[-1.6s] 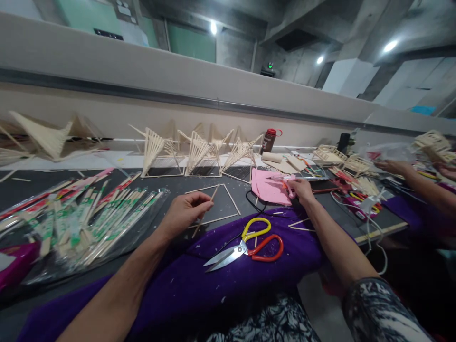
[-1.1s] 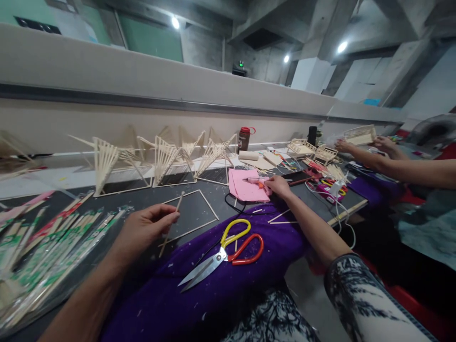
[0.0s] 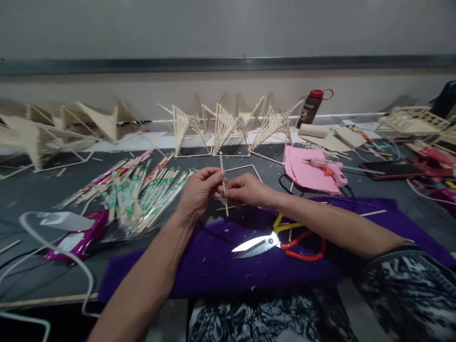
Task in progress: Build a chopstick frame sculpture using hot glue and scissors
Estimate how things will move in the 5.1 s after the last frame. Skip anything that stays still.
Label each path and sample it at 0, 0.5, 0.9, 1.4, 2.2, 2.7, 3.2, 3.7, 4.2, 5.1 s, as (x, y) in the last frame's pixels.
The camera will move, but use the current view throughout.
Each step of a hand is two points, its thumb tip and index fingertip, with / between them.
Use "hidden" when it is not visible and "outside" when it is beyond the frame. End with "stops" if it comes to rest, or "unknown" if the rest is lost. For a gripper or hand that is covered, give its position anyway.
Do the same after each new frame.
short wooden chopstick piece: (224, 185) (210, 189) (214, 193) (211, 197) (212, 196) stops
angled glued chopstick frame: (248, 166) (240, 169) (238, 169) (237, 170) (237, 170) (237, 170) (235, 170) (237, 169) (243, 168) (241, 168)
left hand: (227, 175)/(224, 175) (214, 176)/(210, 179) (218, 181)/(213, 184) (216, 186)/(211, 186) (218, 185)/(213, 181) (217, 184)/(214, 180) (216, 184)/(214, 180) (216, 184)/(213, 180) (210, 178)/(210, 173) (210, 176)/(214, 170)
right hand: (222, 196)/(226, 203) (240, 166)/(238, 168) (233, 168)/(233, 170) (233, 169)/(234, 171) (233, 169)/(234, 170) (233, 169)/(234, 171) (233, 169)/(235, 171) (235, 162)/(235, 165) (260, 160)/(257, 162) (256, 167)/(255, 169)

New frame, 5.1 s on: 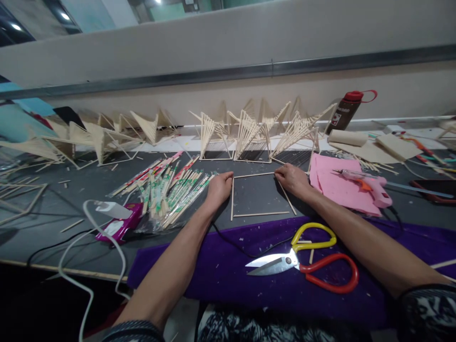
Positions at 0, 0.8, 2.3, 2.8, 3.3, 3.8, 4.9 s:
left hand: (230, 180)/(235, 174) (232, 180)/(236, 175) (228, 180)/(228, 174) (232, 187)/(232, 185) (238, 197)/(230, 203) (237, 202)/(231, 205) (236, 205)/(232, 209)
right hand: (277, 174)/(276, 175) (277, 174)/(277, 179) (286, 167)/(284, 169) (281, 174)/(280, 177) (263, 216)/(261, 216) (264, 216)/(262, 217) (263, 219)/(264, 220)

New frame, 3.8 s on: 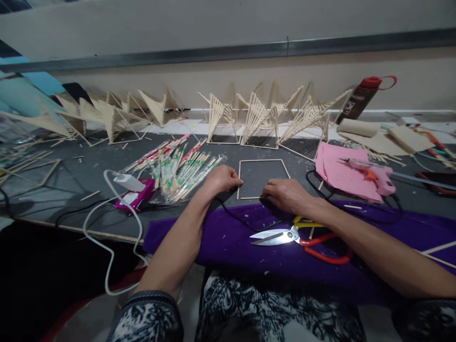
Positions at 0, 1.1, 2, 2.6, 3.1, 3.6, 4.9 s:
short wooden chopstick piece: (239, 181) (239, 179) (242, 168) (239, 178) stops
wooden chopstick piece: (259, 198) (260, 200) (270, 191) (266, 192) stops
left hand: (241, 183)/(236, 186) (241, 185)/(237, 189) (260, 191)/(262, 186) (242, 177)/(235, 181) (238, 178)/(235, 180) (238, 178)/(236, 180) (239, 159)/(238, 160)
right hand: (267, 196)/(265, 197) (266, 199)/(266, 200) (305, 188)/(300, 189) (290, 177)/(298, 180) (289, 176)/(292, 179) (290, 175)/(293, 178) (284, 157)/(283, 158)

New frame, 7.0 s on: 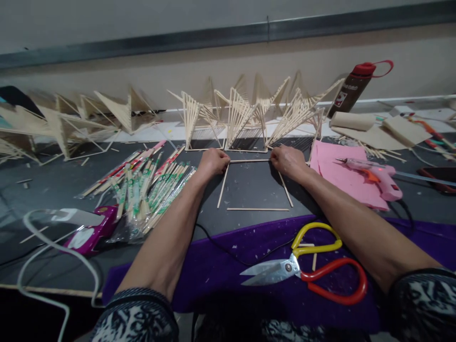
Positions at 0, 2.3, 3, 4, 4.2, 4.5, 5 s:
short wooden chopstick piece: (223, 185) (226, 188) hidden (231, 254) (230, 254) (224, 252) (223, 243)
angled glued chopstick frame: (256, 161) (257, 160) (261, 169) (261, 166) stops
left hand: (228, 163)/(229, 163) (225, 162)/(229, 157) (233, 179)/(243, 172) (227, 209)/(224, 196) (222, 212)/(224, 198) (219, 208)/(223, 196) (218, 204)/(222, 191)
right hand: (275, 157)/(274, 160) (278, 158)/(274, 156) (276, 180)/(272, 181) (297, 194)/(290, 192) stops

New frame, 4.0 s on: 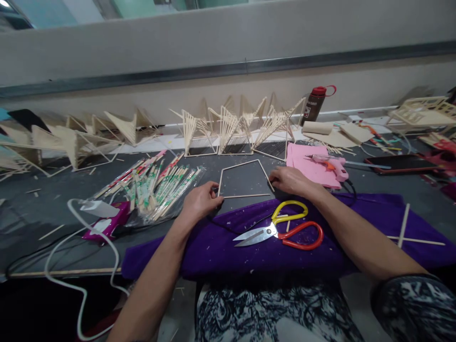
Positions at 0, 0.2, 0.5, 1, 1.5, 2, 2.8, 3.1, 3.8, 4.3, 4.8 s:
short wooden chopstick piece: (220, 185) (220, 186) (217, 186) (217, 184) (217, 182) (218, 182) (207, 186) stops
wooden chopstick piece: (247, 196) (247, 196) (247, 196) (247, 196) (247, 196) (247, 196) (244, 197) (246, 187) (239, 189) (242, 188) (236, 181)
left hand: (221, 197)/(219, 189) (218, 200)/(219, 190) (214, 197)/(218, 189) (214, 194)/(217, 185) (214, 191)/(217, 182) (215, 191)/(218, 182) (212, 190)/(215, 186) (211, 190)/(214, 187) (223, 182)/(227, 178) (216, 177)/(218, 174) (212, 177)/(213, 174)
right hand: (275, 183)/(271, 182) (275, 183)/(271, 183) (274, 183)/(271, 183) (273, 182)/(271, 184) (273, 181)/(271, 183) (272, 182)/(270, 184) (254, 195)/(256, 196) (260, 190)/(260, 191) (255, 198)/(256, 199) (256, 194)/(257, 201) (261, 187)/(257, 187)

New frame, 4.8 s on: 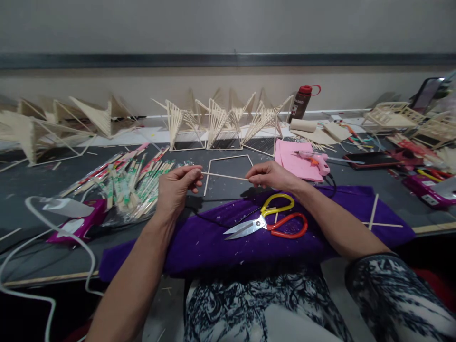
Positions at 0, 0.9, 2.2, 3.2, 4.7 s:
pink hot glue gun: (315, 160) (315, 160) (315, 159) (286, 139) (278, 164)
wooden chopstick piece: (225, 176) (218, 159) (221, 169) (228, 170) (234, 174)
left hand: (200, 172)/(201, 169) (223, 156)/(223, 159) (222, 162)/(224, 157) (230, 170)/(236, 168) (235, 177)/(241, 172)
right hand: (250, 181)/(246, 182) (246, 172)/(240, 170) (318, 162)/(322, 169) (280, 156)/(273, 147) (271, 176)/(274, 189)

